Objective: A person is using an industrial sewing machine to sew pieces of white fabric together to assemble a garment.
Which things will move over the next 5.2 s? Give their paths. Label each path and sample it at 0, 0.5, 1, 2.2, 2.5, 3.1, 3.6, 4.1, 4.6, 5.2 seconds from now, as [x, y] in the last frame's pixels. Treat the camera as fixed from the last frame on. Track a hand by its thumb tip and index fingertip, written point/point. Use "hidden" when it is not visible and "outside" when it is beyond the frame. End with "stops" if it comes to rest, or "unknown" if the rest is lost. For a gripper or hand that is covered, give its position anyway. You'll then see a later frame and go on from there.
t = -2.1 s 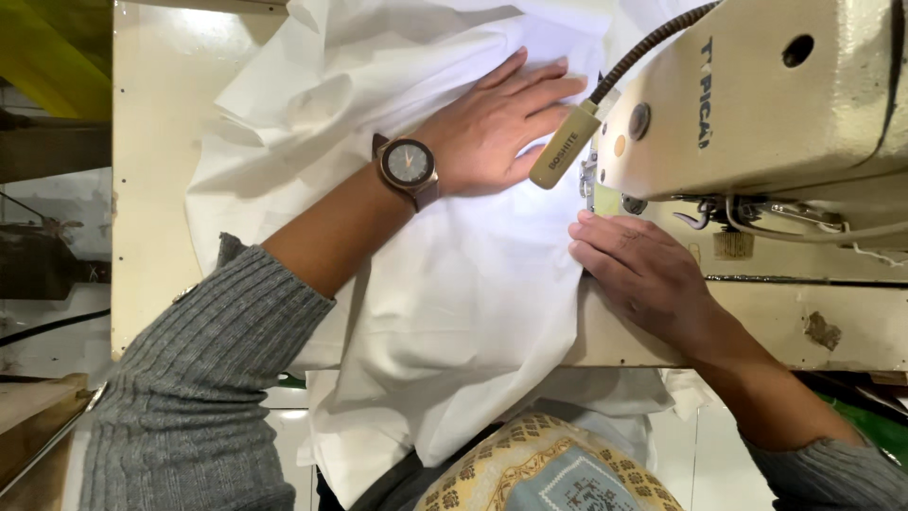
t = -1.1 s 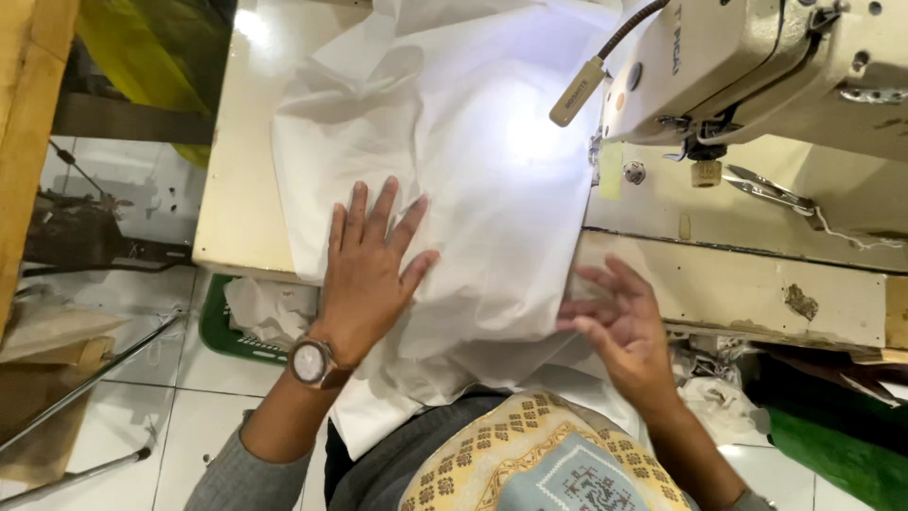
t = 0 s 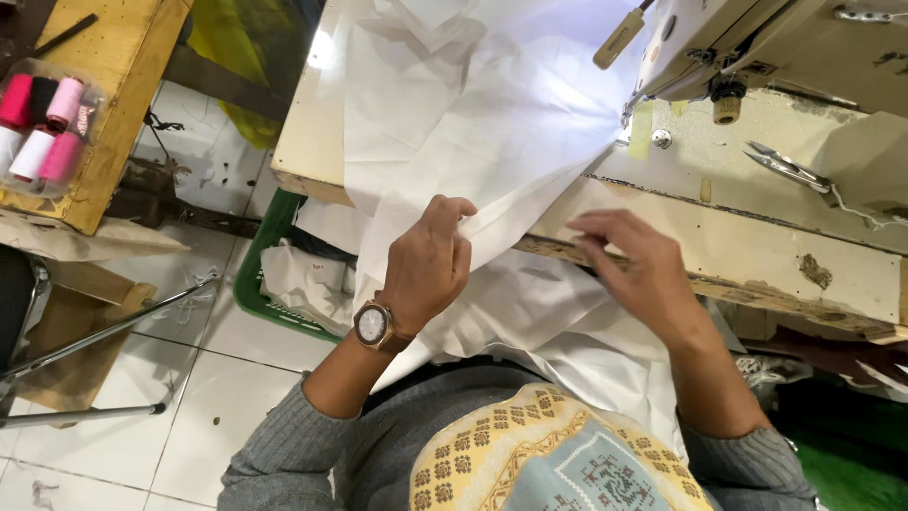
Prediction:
white fabric piece: [468, 142] [475, 128] [460, 124] [510, 117] [511, 108] [498, 108] [496, 98] [508, 87] [504, 76] [494, 76]
left hand: [454, 233]/[471, 209] [454, 205]/[462, 183] [446, 233]/[472, 224] [579, 206]/[614, 180] [582, 208]/[619, 184] [595, 184]/[622, 157] [599, 157]/[622, 131] [594, 112]/[621, 85] [595, 120]/[613, 59] [599, 126]/[606, 63]
right hand: [576, 245]/[568, 227] [576, 153]/[563, 137] [562, 161]/[552, 151] [598, 231]/[588, 229] [601, 226]/[596, 223] [614, 215]/[601, 206] [623, 189]/[609, 173] [619, 148]/[610, 139] [623, 137]/[610, 131] [620, 146]/[608, 141]

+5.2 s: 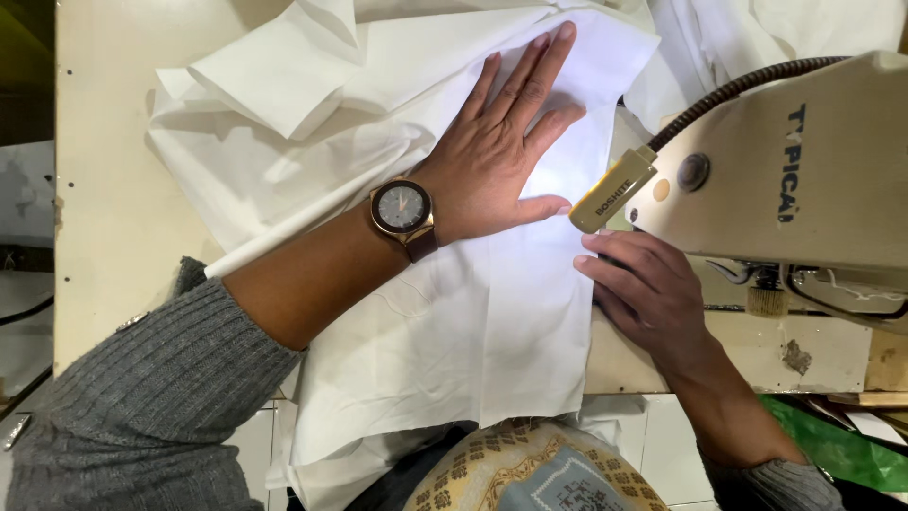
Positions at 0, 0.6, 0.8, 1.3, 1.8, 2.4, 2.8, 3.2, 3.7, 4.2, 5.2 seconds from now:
white fabric piece: [404, 149] [490, 203] [568, 225] [503, 253] [445, 272] [420, 272] [428, 281] [431, 295] [432, 230] [450, 210] [434, 191]
left hand: [562, 210]/[569, 125] [473, 197]/[476, 122] unknown
right hand: [596, 271]/[580, 262] [557, 300]/[538, 278] [593, 342]/[585, 342] [614, 389]/[603, 382] [547, 360]/[547, 350] [523, 367]/[516, 363] [523, 367]/[517, 363] [541, 394]/[537, 394] [592, 433]/[578, 416] [602, 425]/[589, 406] [599, 355]/[598, 346]

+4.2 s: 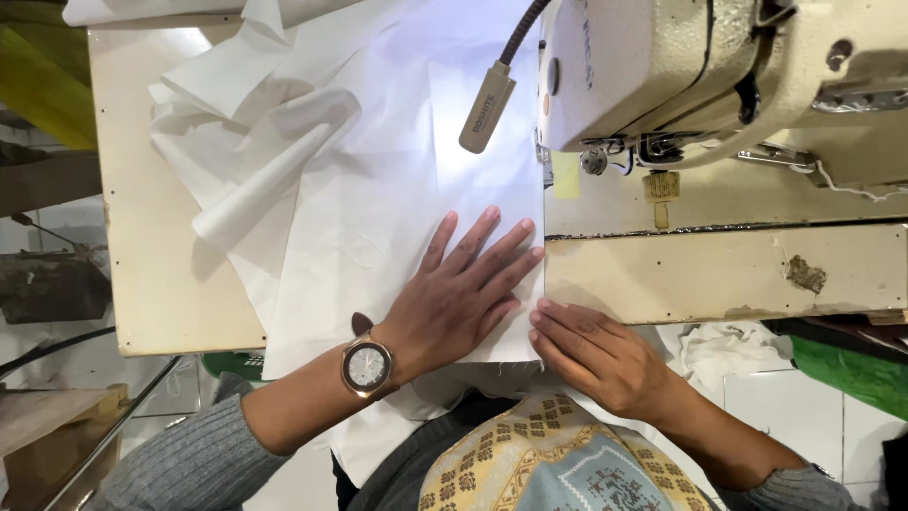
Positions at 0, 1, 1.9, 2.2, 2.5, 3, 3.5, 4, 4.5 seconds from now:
white fabric piece: [376, 177] [360, 160] [339, 122] [343, 105] [340, 100] [342, 109] [343, 113] [342, 103] [334, 97]
left hand: [516, 305]/[542, 249] [509, 246]/[538, 222] [509, 188]/[511, 162] [514, 168]/[506, 170] [505, 200]/[520, 191] [516, 239]/[527, 219] [507, 220]/[523, 206] [502, 182]/[531, 169] [508, 166]/[520, 142]
right hand: [539, 355]/[528, 339] [536, 292]/[530, 282] [538, 228]/[523, 214] [539, 213]/[519, 201] [542, 222]/[533, 209] [531, 236]/[533, 214] [545, 237]/[540, 212] [544, 228]/[536, 193] [540, 214]/[535, 170]

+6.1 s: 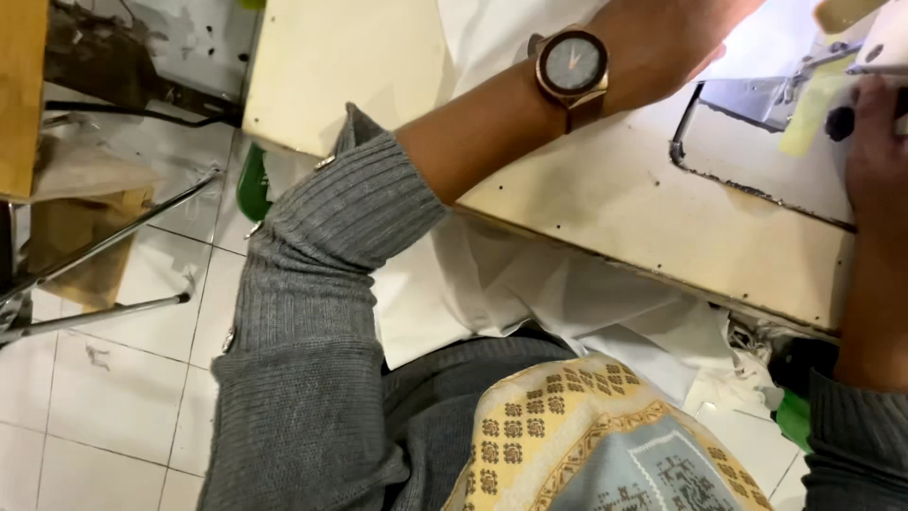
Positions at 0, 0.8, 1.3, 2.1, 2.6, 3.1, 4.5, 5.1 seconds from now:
white fabric piece: [490, 28] outside stops
white fabric piece: [539, 291] [567, 312] [589, 334] outside outside outside [735, 499] [773, 478]
metal thread snips: hidden hidden outside outside [835, 397] outside outside outside
left hand: [715, 27]/[728, 25] [472, 251]/[506, 251] [433, 291]/[409, 284] [657, 371]/[643, 377] [788, 405]/[781, 403] [777, 383]/[769, 387] [901, 461]/[874, 404] [735, 392]/[787, 414]
right hand: [882, 74]/[865, 104] [510, 350]/[518, 325] outside [883, 345]/[891, 277] [806, 396]/[843, 364] outside [818, 438]/[815, 419] [770, 417]/[805, 403]

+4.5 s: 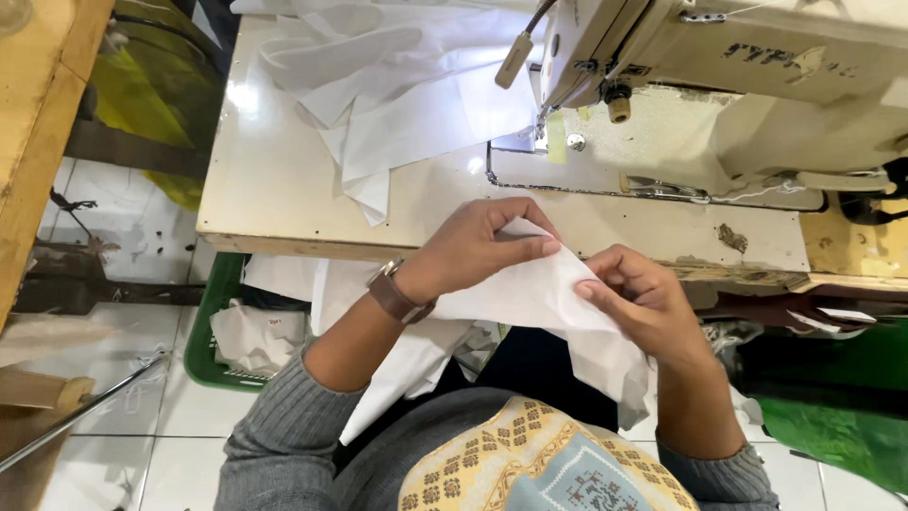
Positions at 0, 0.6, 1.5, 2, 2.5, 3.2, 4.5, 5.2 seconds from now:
white fabric piece: [497, 298] [518, 297] [507, 306] [485, 316] [358, 243] [427, 220] [447, 190] [437, 207]
left hand: [560, 242]/[557, 234] [504, 265]/[528, 260] [495, 282]/[504, 277] [470, 284]/[473, 278] unknown
right hand: [581, 289]/[577, 280] [570, 302]/[577, 280] [565, 305]/[563, 302] [524, 322]/[523, 321] [248, 307]/[215, 312] [537, 206]/[534, 201] [555, 181]/[538, 180] [545, 185]/[534, 181]

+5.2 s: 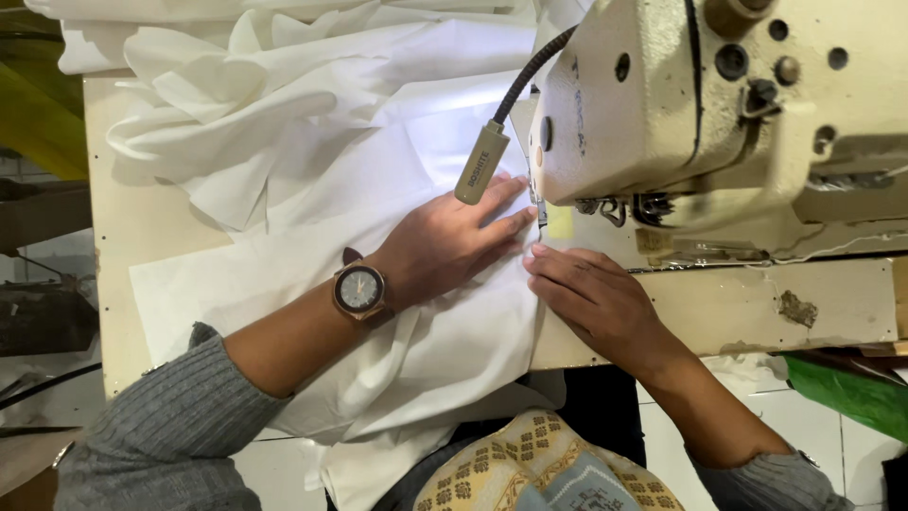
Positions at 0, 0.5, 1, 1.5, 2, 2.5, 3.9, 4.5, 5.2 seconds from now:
white fabric piece: [397, 341] [389, 350] [363, 396] [316, 419] [289, 486] [300, 424] [265, 491] [354, 393] [374, 355]
left hand: [519, 242]/[536, 210] [301, 304]/[265, 269] [163, 127]/[180, 128] outside/[337, 463] outside [291, 464]/[293, 470] outside [538, 363]/[551, 318] [502, 346]/[541, 322]
right hand: [542, 293]/[527, 284] [530, 379]/[534, 331] outside outside [400, 434]/[379, 426] [382, 426]/[371, 419] [342, 479]/[340, 474] outside [552, 504]/[528, 485]

